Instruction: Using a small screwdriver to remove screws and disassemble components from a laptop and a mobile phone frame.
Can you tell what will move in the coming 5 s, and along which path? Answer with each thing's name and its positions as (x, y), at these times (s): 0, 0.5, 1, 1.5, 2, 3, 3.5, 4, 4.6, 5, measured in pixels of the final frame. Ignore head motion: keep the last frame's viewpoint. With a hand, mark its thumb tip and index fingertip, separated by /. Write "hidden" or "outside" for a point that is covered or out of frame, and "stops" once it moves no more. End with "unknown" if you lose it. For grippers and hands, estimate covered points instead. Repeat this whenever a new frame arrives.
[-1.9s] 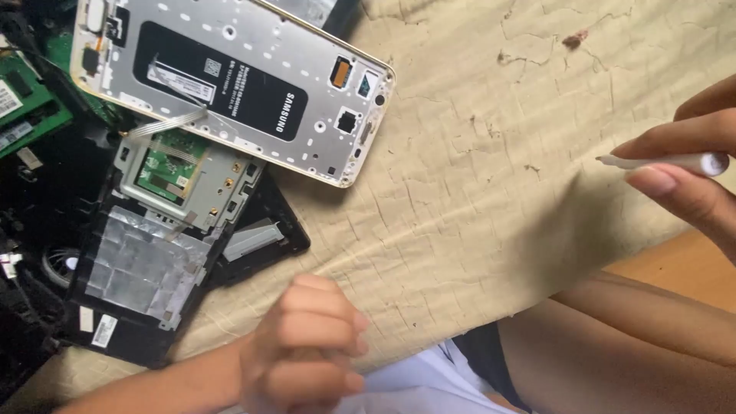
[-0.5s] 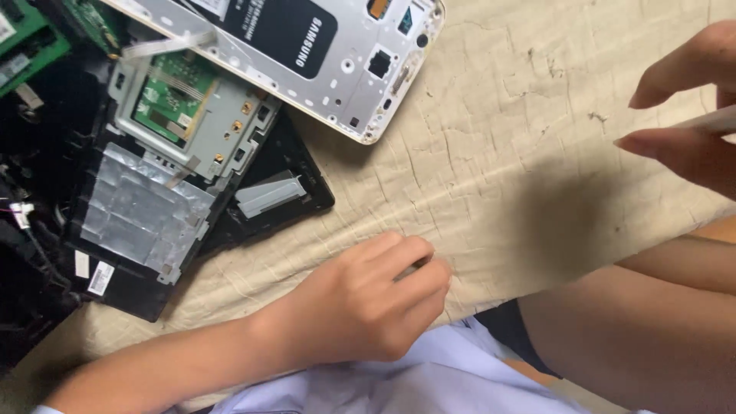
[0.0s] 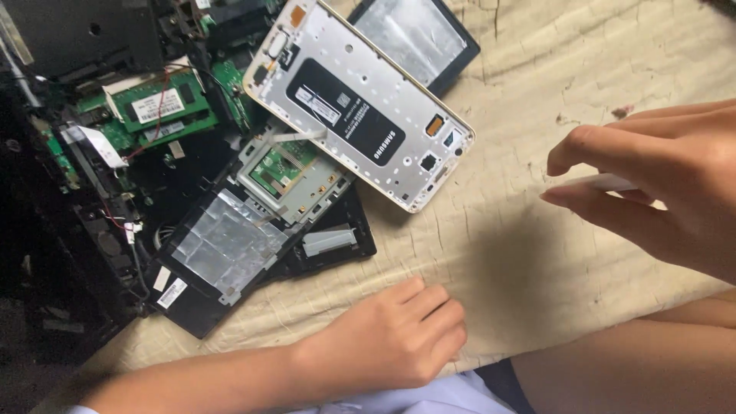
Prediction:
small white screwdriver: (604, 183) (524, 179) (449, 222) (414, 256) (440, 277) (396, 277) stops
left hand: (445, 330)/(444, 328) (436, 344)/(437, 338) (420, 336)/(418, 337) (398, 286)/(370, 294) (396, 280)/(364, 277) (387, 274)/(355, 262) (387, 278)/(355, 265) (386, 275)/(354, 266) (386, 270)/(364, 264) (384, 274)/(361, 264)
right hand: (562, 195)/(574, 177) (545, 185)/(537, 171) (478, 246)/(475, 227) (454, 262)/(425, 253) (467, 291)/(459, 283) (424, 294)/(419, 281) (420, 296)/(417, 276) (427, 298)/(417, 278) (441, 306)/(409, 282) (435, 305)/(412, 286)

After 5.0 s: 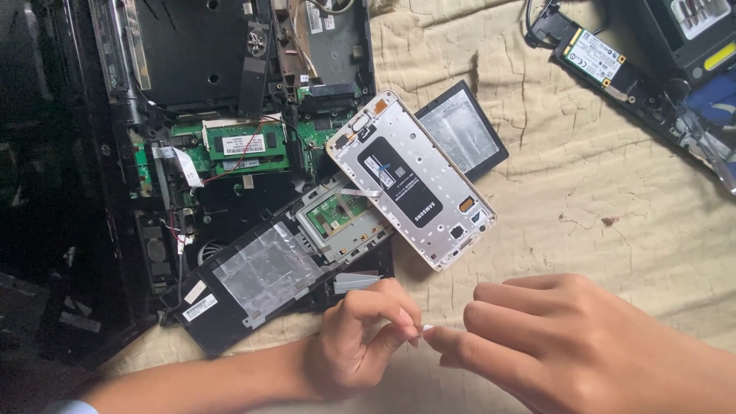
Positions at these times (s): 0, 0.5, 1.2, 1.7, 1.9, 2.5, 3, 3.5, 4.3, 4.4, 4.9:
small white screwdriver: (429, 329) (427, 328) (443, 329) (455, 310) (546, 253) (473, 236) (493, 215) (564, 211) (576, 204) (575, 204) (566, 211)
Samsung phone frame: (411, 181) (411, 181) (411, 181) (411, 181) (411, 181) (415, 180) (424, 181) (478, 185) (520, 183) (521, 181) (513, 186)
laptop palm rest panel with touchpad: (338, 220) (338, 220) (338, 220) (338, 220) (338, 220) (341, 218) (340, 221) (349, 217) (356, 206) stops
left hand: (413, 329)/(400, 316) (410, 328)/(390, 310) (408, 326)/(390, 309) (412, 345)/(400, 305) (435, 344)/(438, 333) (428, 268)/(460, 240) (430, 294)/(459, 246) (430, 294)/(445, 242) (434, 284)/(459, 239) (433, 281)/(458, 237) (430, 270)/(454, 234)
right hand: (460, 362)/(443, 342) (453, 359)/(442, 340) (456, 360)/(442, 338) (485, 343)/(479, 324) (524, 270)/(520, 248) (493, 254)/(496, 242) (510, 224)/(512, 217) (543, 212)/(539, 211) (600, 219)/(594, 215) (598, 217)/(592, 215) (587, 222)/(579, 219)

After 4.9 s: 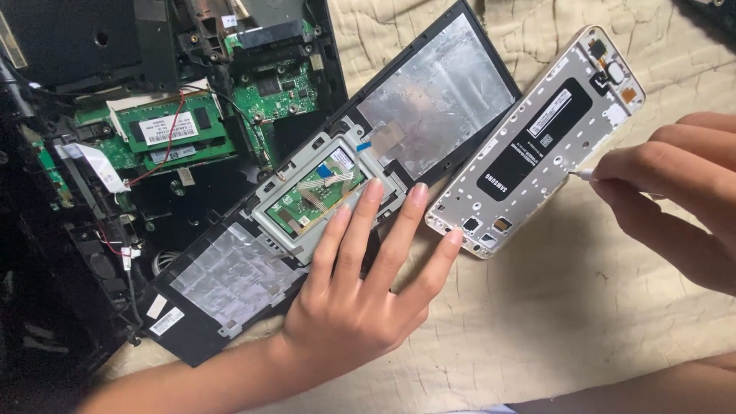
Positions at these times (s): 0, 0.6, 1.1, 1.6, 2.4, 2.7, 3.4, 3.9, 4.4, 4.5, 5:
small white screwdriver: (590, 176) (631, 203) (603, 196) (618, 201) (578, 188) (564, 184) (578, 168) (580, 164) (575, 163) (562, 166) (567, 172)
laptop palm rest panel with touchpad: (325, 193) (316, 201) (303, 181) (211, 169) (232, 168) stops
left hand: (424, 263)/(450, 221) (428, 282)/(453, 234) (424, 269)/(419, 177) (373, 237)/(322, 140) (468, 303)/(472, 222) (464, 294)/(464, 220) (466, 322)/(478, 242) (459, 315)/(478, 239) (463, 317)/(479, 239) (463, 320)/(479, 240) (456, 317)/(476, 240)
right hand: (616, 188)/(607, 185) (619, 200)/(621, 163) (628, 233)/(637, 213) (623, 221)/(633, 191) (568, 233)/(573, 193) (574, 204)/(598, 188) (587, 184)/(599, 154) (586, 181)/(606, 162) (591, 181)/(598, 163) (580, 180)/(601, 170) (599, 186)/(582, 156)

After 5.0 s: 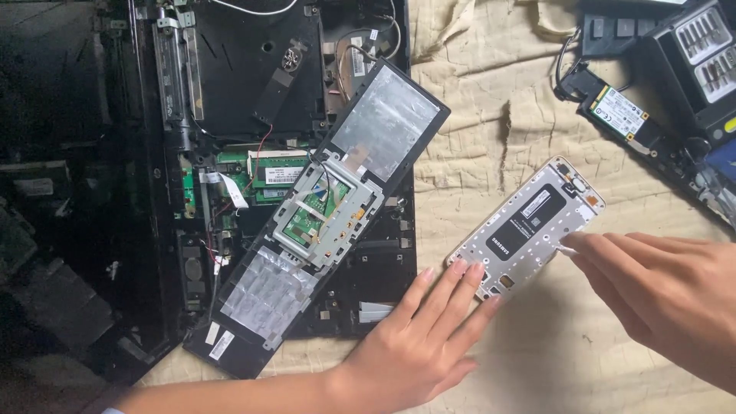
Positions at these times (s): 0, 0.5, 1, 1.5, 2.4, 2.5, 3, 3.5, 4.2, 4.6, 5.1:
small white screwdriver: (568, 252) (564, 255) (575, 247) (579, 254) (577, 255) (577, 255) (576, 256) (579, 243) (610, 257) (612, 263) (603, 255)
black laptop speaker module: (281, 82) (281, 82) (281, 82) (281, 82) (281, 82) (281, 82) (281, 82) (281, 82) (281, 82) (281, 82) (292, 90)
left hand: (475, 365)/(492, 294) (476, 365)/(494, 296) (472, 365)/(494, 293) (476, 361)/(498, 293) (479, 363)/(501, 298) (478, 362)/(500, 297) (479, 357)/(499, 293) (476, 362)/(497, 294) (309, 144)/(295, 104) (292, 142)/(286, 105) (280, 143)/(278, 112)
right hand: (596, 266)/(578, 240) (605, 277)/(575, 253) (591, 260)/(586, 222) (605, 266)/(590, 246) (604, 289)/(598, 264) (601, 281)/(597, 256) (597, 276)/(595, 259) (597, 260)/(576, 240) (605, 258)/(590, 231) (604, 265)/(587, 243) (605, 263)/(585, 241)

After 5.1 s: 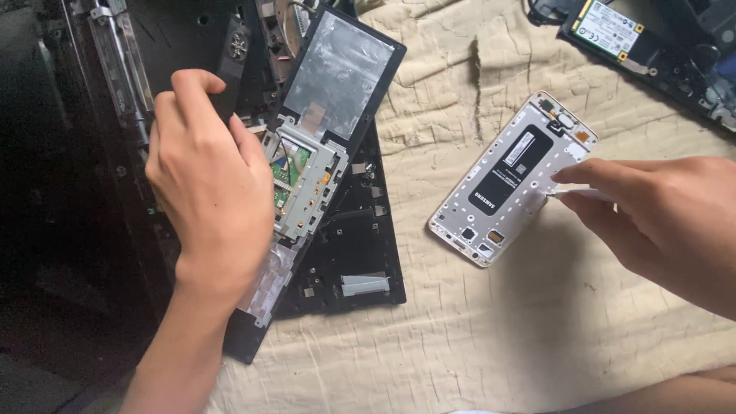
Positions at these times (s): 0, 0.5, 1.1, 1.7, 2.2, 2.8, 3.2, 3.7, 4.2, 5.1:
small white screwdriver: (589, 194) (603, 192) (609, 186) (561, 182) (577, 185) (496, 216) (456, 190) (482, 208) (414, 207) (391, 205)
black laptop speaker module: (231, 67) (230, 59) (336, 130) (328, 169) (320, 194) (323, 201) (321, 202) (327, 206) (330, 201) (333, 205)
left hand: (227, 125)/(213, 90) (205, 100)/(205, 66) (282, 134)/(307, 123) (322, 173)/(328, 144) (310, 179)/(297, 128) (315, 175)/(280, 124) (315, 178)/(275, 127) (319, 184)/(282, 132) (327, 182)/(292, 128) (319, 181)/(308, 132)
right hand: (591, 202)/(569, 182) (600, 201)/(574, 178) (594, 191)/(569, 158) (548, 186)/(535, 169) (544, 200)/(545, 177) (465, 218)/(488, 246) (436, 202)/(442, 210) (483, 211)/(466, 205) (399, 223)/(394, 199) (383, 216)/(374, 194)

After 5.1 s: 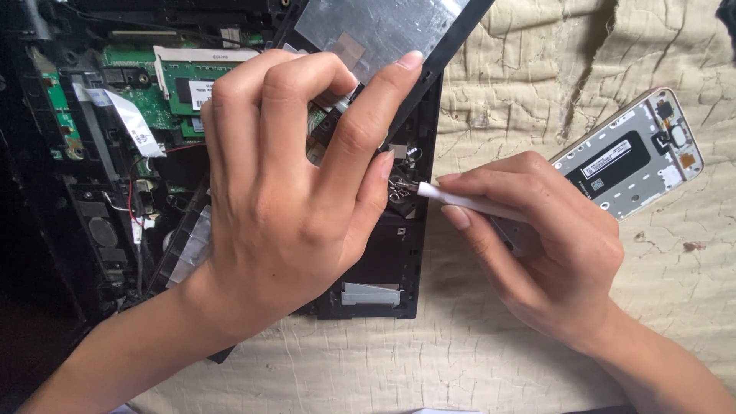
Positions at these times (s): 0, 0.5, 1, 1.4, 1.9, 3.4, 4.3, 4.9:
small white screwdriver: (471, 204) (484, 197) (498, 211) (516, 232) (720, 278) (532, 267) (534, 270) (536, 273)
black laptop speaker module: (394, 186) (393, 184) (378, 135) stops
left hand: (375, 137)/(408, 62) (379, 139)/(386, 52) (416, 211)/(442, 169) (445, 210)/(441, 211) (443, 246)/(414, 239) (451, 265)/(444, 268) stops
right hand: (449, 211)/(453, 182) (458, 207)/(466, 178) (484, 225)/(483, 196) (496, 250)/(488, 217) (704, 288)/outside (536, 284)/(513, 262) (535, 288)/(513, 264) (542, 289)/(519, 263)

